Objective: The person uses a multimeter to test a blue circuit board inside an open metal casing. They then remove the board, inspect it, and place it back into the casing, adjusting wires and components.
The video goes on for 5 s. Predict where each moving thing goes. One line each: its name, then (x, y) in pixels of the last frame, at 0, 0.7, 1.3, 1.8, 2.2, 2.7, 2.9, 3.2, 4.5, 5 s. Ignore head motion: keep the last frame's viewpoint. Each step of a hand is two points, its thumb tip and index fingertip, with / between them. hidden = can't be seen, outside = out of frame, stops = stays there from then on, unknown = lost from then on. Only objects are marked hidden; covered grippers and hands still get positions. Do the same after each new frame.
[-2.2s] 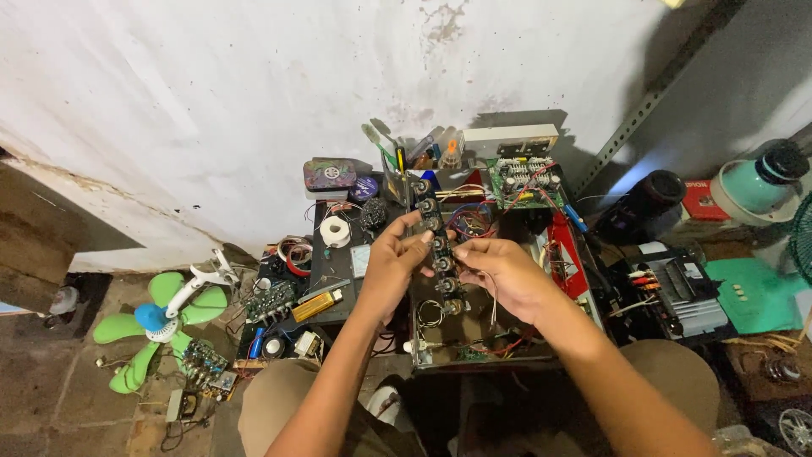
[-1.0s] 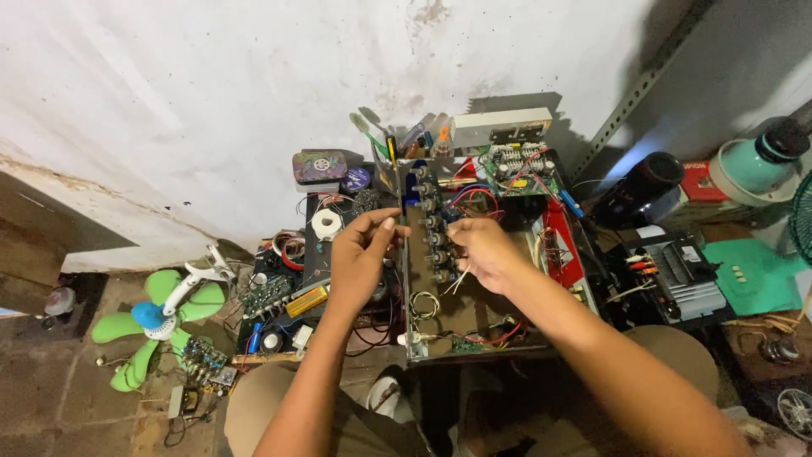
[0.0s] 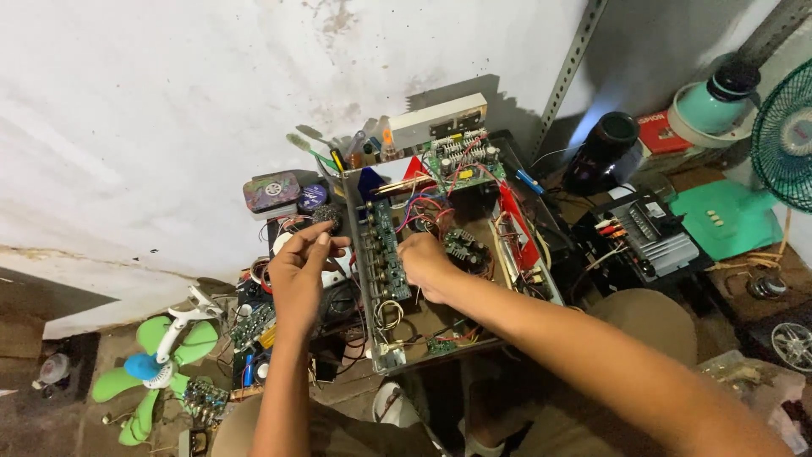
left hand: (324, 237)/(331, 224) (344, 253)/(344, 237) (353, 266)/(356, 246) (362, 273)/(358, 250) (363, 274)/(362, 255) (351, 268)/(355, 245) (351, 266)/(356, 245) (350, 266)/(347, 252) (339, 289)/(347, 291) (333, 271)/(340, 272)
right hand: (405, 253)/(396, 253) (396, 240)/(400, 244) (397, 252)/(396, 253) (402, 251)/(395, 253) (402, 251)/(395, 251) (388, 251)/(385, 252) stops

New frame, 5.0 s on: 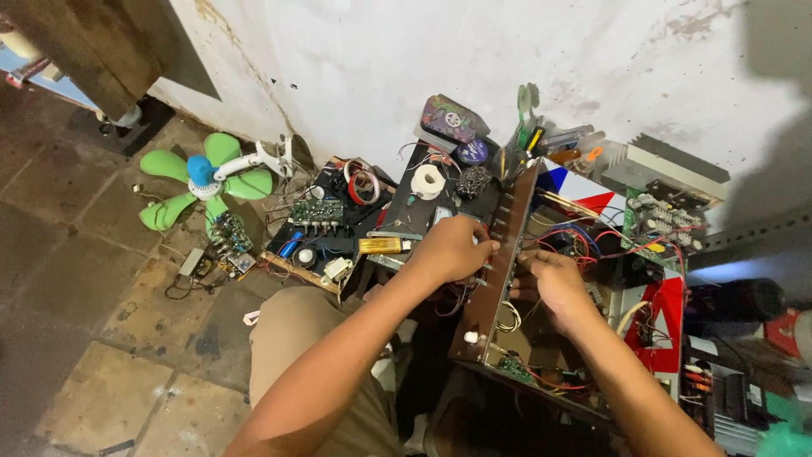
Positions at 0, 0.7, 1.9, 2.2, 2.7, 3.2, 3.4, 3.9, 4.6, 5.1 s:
small circuit board with two silver heatsinks: hidden (574, 299) (594, 296) (592, 300) (587, 306) (576, 310) (575, 309) (578, 316) (568, 309) (589, 313)
left hand: (492, 248)/(485, 249) (494, 251)/(491, 251) (495, 250)/(488, 249) (495, 251)/(488, 251) (496, 251)/(489, 252) (496, 250)/(491, 251) (497, 242)/(492, 242) (575, 319)/(600, 294) (553, 327)/(554, 305) (578, 344)/(589, 316)
right hand: (520, 259)/(515, 258) (593, 289)/(589, 275) (590, 317)/(611, 284) (593, 325)/(600, 284) (594, 329)/(593, 285) (590, 330)/(578, 286) (588, 329)/(576, 285) (582, 334)/(576, 291) (592, 311)/(577, 295) (596, 279)/(602, 258)

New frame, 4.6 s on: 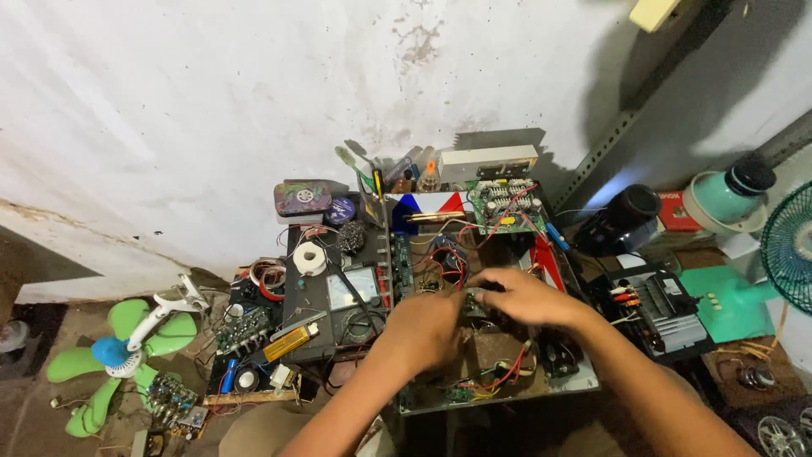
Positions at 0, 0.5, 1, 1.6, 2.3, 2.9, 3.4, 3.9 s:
small circuit board with two silver heatsinks: (477, 305) (484, 303) (491, 306) (488, 305) (491, 291) (496, 279) (502, 280) (504, 286)
left hand: (457, 335)/(455, 312) (464, 348)/(471, 313) (470, 359)/(482, 318) (457, 353)/(475, 320) (440, 307)/(475, 288) (398, 266)/(429, 257) (402, 275)/(431, 267) (403, 274)/(431, 264)
right hand: (480, 303)/(467, 293) (476, 271)/(477, 248) (478, 276)/(466, 252) (484, 288)/(478, 268) (485, 320)/(475, 286) (492, 294)/(487, 262) (498, 295)/(493, 265) (499, 308)/(492, 271)

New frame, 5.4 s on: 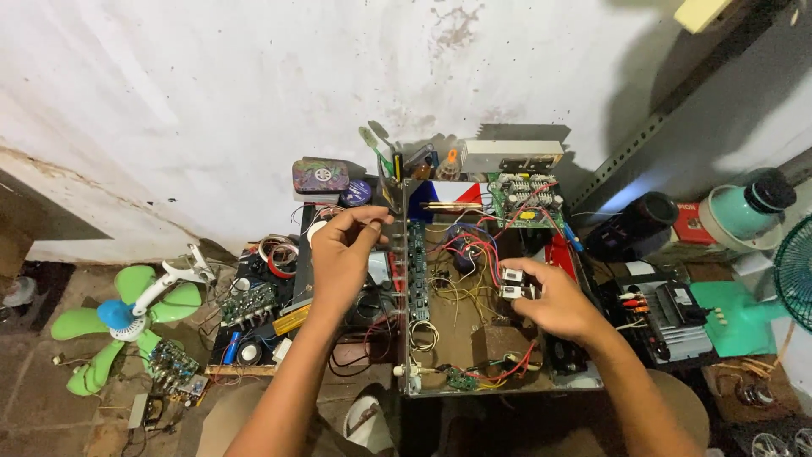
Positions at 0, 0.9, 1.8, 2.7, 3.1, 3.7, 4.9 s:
left hand: (374, 226)/(387, 212) (381, 227)/(394, 214) (397, 242)/(414, 230) (407, 256)/(427, 244) (407, 255)/(428, 245) (424, 262)/(442, 252) (442, 288)/(445, 291)

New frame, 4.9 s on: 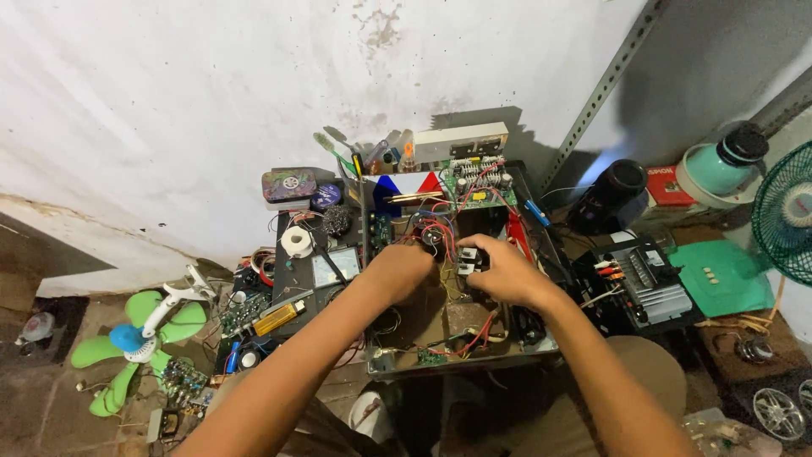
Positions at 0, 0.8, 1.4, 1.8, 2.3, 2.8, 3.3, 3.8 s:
left hand: (411, 276)/(414, 279) (423, 288)/(434, 285) (384, 292)/(390, 288) (355, 305)/(365, 297) (374, 320)/(381, 312) (410, 320)/(408, 314) (406, 296)/(399, 303) (404, 318)/(394, 317)

